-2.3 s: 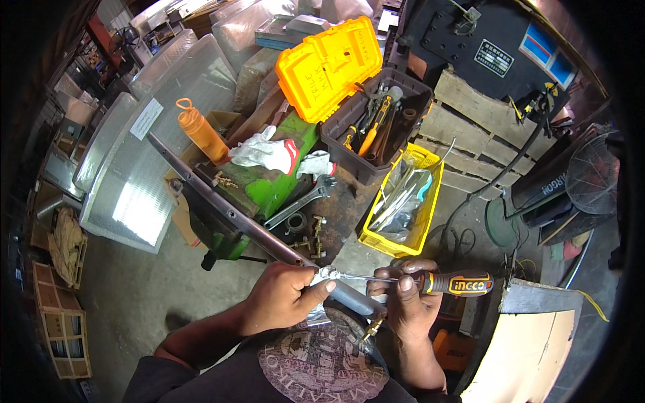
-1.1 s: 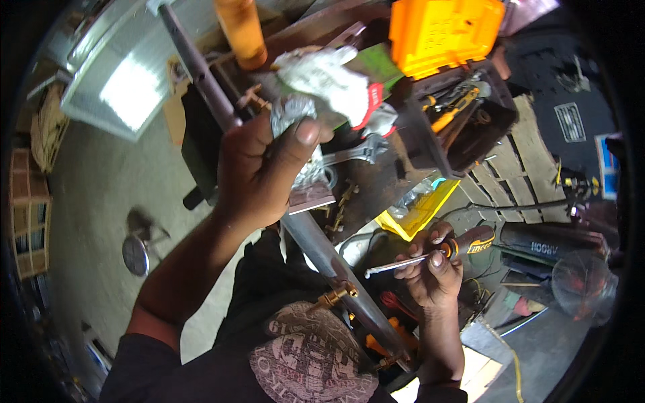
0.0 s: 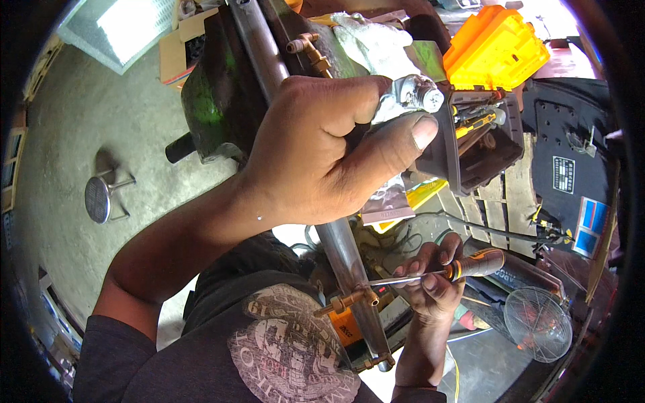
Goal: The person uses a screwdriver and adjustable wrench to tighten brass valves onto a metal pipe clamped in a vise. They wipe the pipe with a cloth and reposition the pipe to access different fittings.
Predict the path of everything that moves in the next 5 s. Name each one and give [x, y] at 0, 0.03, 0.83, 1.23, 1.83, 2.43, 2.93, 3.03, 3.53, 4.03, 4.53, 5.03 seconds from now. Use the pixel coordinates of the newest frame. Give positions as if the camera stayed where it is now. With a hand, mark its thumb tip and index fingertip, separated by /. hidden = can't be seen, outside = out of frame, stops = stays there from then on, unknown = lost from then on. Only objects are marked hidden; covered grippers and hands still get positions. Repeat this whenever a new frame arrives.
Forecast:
black and yellow INGCO screwdriver: [453, 270] [452, 270] [460, 272] [465, 271] [477, 239] [451, 241] [457, 246] [455, 244] [455, 245] [457, 241] [452, 238] [459, 248]
left hand: [416, 136]/[403, 132] [414, 136]/[402, 132] [413, 135]/[405, 121] [409, 134]/[401, 123] [410, 136]/[394, 126] [416, 137]/[404, 115] [427, 136]/[369, 142] [427, 137]/[367, 142] [419, 138]/[396, 126] [418, 141]/[407, 121] [417, 139]/[405, 114] [419, 138]/[377, 129]
right hand: [428, 283]/[445, 255] [429, 284]/[445, 255] [434, 286]/[452, 272] [430, 295]/[452, 274] [460, 259]/[468, 220] [426, 257]/[433, 223] [424, 267]/[435, 220] [425, 264]/[434, 219] [426, 264]/[432, 223] [432, 259]/[438, 221] [433, 254]/[435, 214] [442, 262]/[445, 232]

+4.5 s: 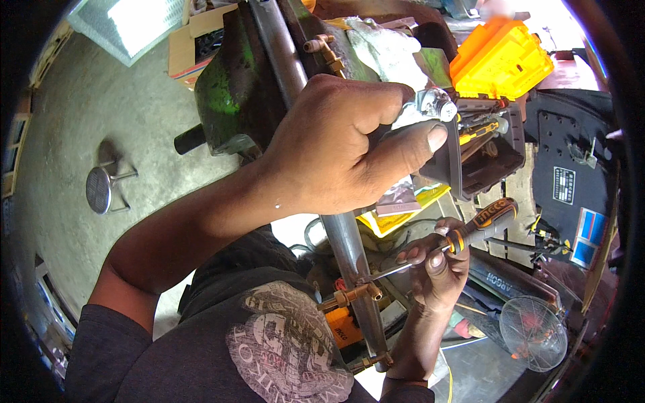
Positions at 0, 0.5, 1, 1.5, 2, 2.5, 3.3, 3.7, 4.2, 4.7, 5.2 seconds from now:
black and yellow INGCO screwdriver: [453, 242] [460, 253] [445, 363] [364, 370] [339, 350] [333, 353] [303, 353] [319, 359] [322, 349] [307, 338] [291, 316]
crumpled silver sealant tube: [411, 137] [412, 141] [363, 127] [362, 68] [365, 75] [370, 78] [371, 77] [362, 71] [376, 63] stops
left hand: [424, 143]/[413, 119] [425, 142]/[386, 132] [400, 111]/[378, 107] [388, 67]/[370, 74] [396, 70]/[380, 76] [403, 78]/[383, 81] [404, 78]/[381, 77] [398, 68]/[378, 70] [408, 64]/[387, 68] [407, 64]/[382, 69] [405, 64]/[382, 69]
right hand: [435, 257]/[437, 219] [443, 266]/[446, 238] [433, 360]/[439, 346] [358, 347]/[378, 354] [333, 317]/[350, 333] [326, 319]/[344, 336] [300, 318]/[313, 337] [308, 334]/[323, 350] [314, 351]/[322, 345] [302, 334]/[329, 324] [284, 299]/[316, 305]

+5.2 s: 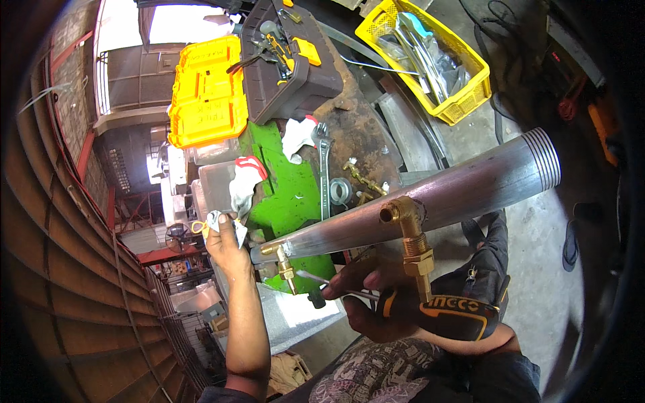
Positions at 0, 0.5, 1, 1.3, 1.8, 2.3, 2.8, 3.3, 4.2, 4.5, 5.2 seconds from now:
black and yellow INGCO screwdriver: [390, 303] [375, 301] [363, 309] [358, 308] [365, 309] [371, 315] [367, 314] [368, 309] [371, 308] [374, 310] [372, 303]
right hand: [334, 306]/[334, 286] [335, 297]/[330, 277] [344, 304]/[331, 288] [337, 318]/[327, 291] [337, 314]/[332, 291] [342, 312]/[341, 293] [344, 317]/[333, 289] [345, 314]/[326, 275] [338, 307]/[327, 274] [351, 310]/[345, 272] [328, 300]/[349, 278]

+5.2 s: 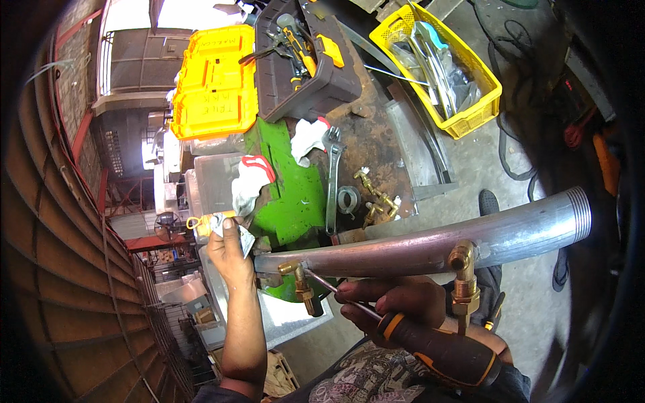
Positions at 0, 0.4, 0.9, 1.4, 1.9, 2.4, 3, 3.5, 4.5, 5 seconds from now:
black and yellow INGCO screwdriver: [390, 325] [399, 315] [413, 307] [433, 323] [402, 334] [401, 333] [404, 332] [402, 344] outside [360, 84]
crumpled silver sealant tube: [234, 233] [237, 234] [243, 235] [245, 232] [242, 233] [240, 233] [240, 233] [243, 231] [247, 221] [250, 239]
left hand: [225, 221]/[238, 221] [227, 219]/[243, 222] [232, 222]/[248, 221] [232, 223]/[248, 219] [229, 222]/[247, 220] [228, 222]/[247, 221] [229, 221]/[247, 220] [232, 219]/[246, 218] [245, 214]/[248, 215] [243, 227]/[256, 237]
right hand: [342, 319]/[372, 302] [348, 302]/[382, 294] [359, 294]/[402, 286] [387, 313]/[421, 303] [365, 314]/[382, 318] [365, 312]/[378, 317] [368, 311]/[384, 318] [363, 314]/[383, 321] [436, 93]/[408, 16] [349, 152]/[343, 104]

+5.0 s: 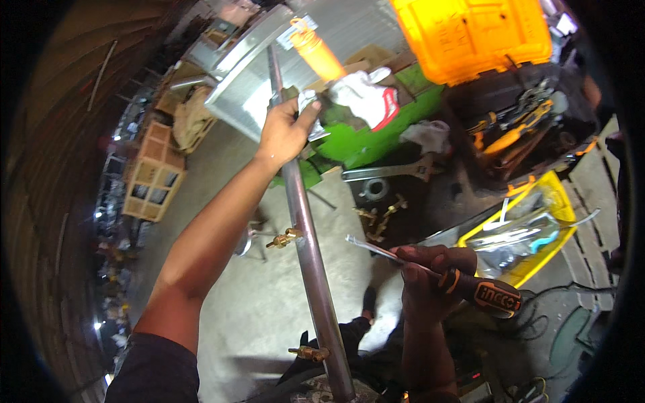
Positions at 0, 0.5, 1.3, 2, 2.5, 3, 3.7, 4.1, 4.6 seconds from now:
black and yellow INGCO screwdriver: [448, 280] [394, 272] [368, 291] [373, 302] [368, 309] [370, 299] [371, 304] [374, 301] [376, 294]
right hand: [395, 268]/[437, 259] [350, 265]/[374, 256] [317, 286]/[344, 275] [319, 304]/[347, 288] [317, 311]/[335, 290] [319, 303]/[338, 286] [322, 312]/[337, 291] [326, 311]/[340, 288] [329, 303]/[347, 283]

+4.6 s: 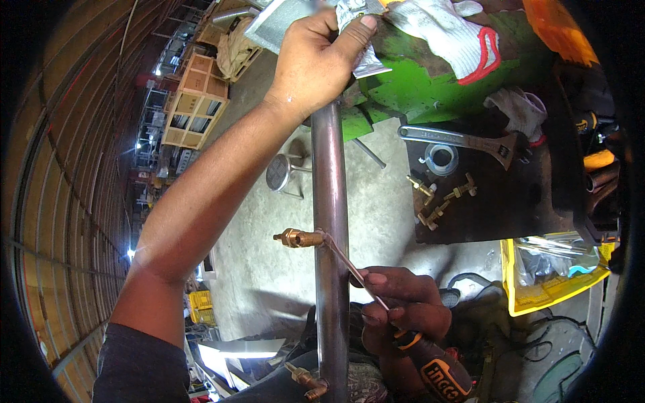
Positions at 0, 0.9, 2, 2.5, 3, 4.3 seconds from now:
black and yellow INGCO screwdriver: [406, 339] [408, 346] [403, 345] outside [446, 397] [344, 292]
crumpled silver sealant tube: [362, 41] [371, 38] [377, 34] [383, 35] [356, 45] hidden
left hand: [369, 24]/[365, 50] [379, 27]/[369, 44] [382, 24]/[373, 49] [385, 23]/[382, 39] [355, 39]/[378, 43] [330, 251]/[348, 244]
right hand: [344, 329]/[375, 315] [366, 316]/[398, 315] [363, 314]/[399, 310] [494, 388]/[517, 376] [457, 358]/[455, 358] [346, 264]/[355, 253]

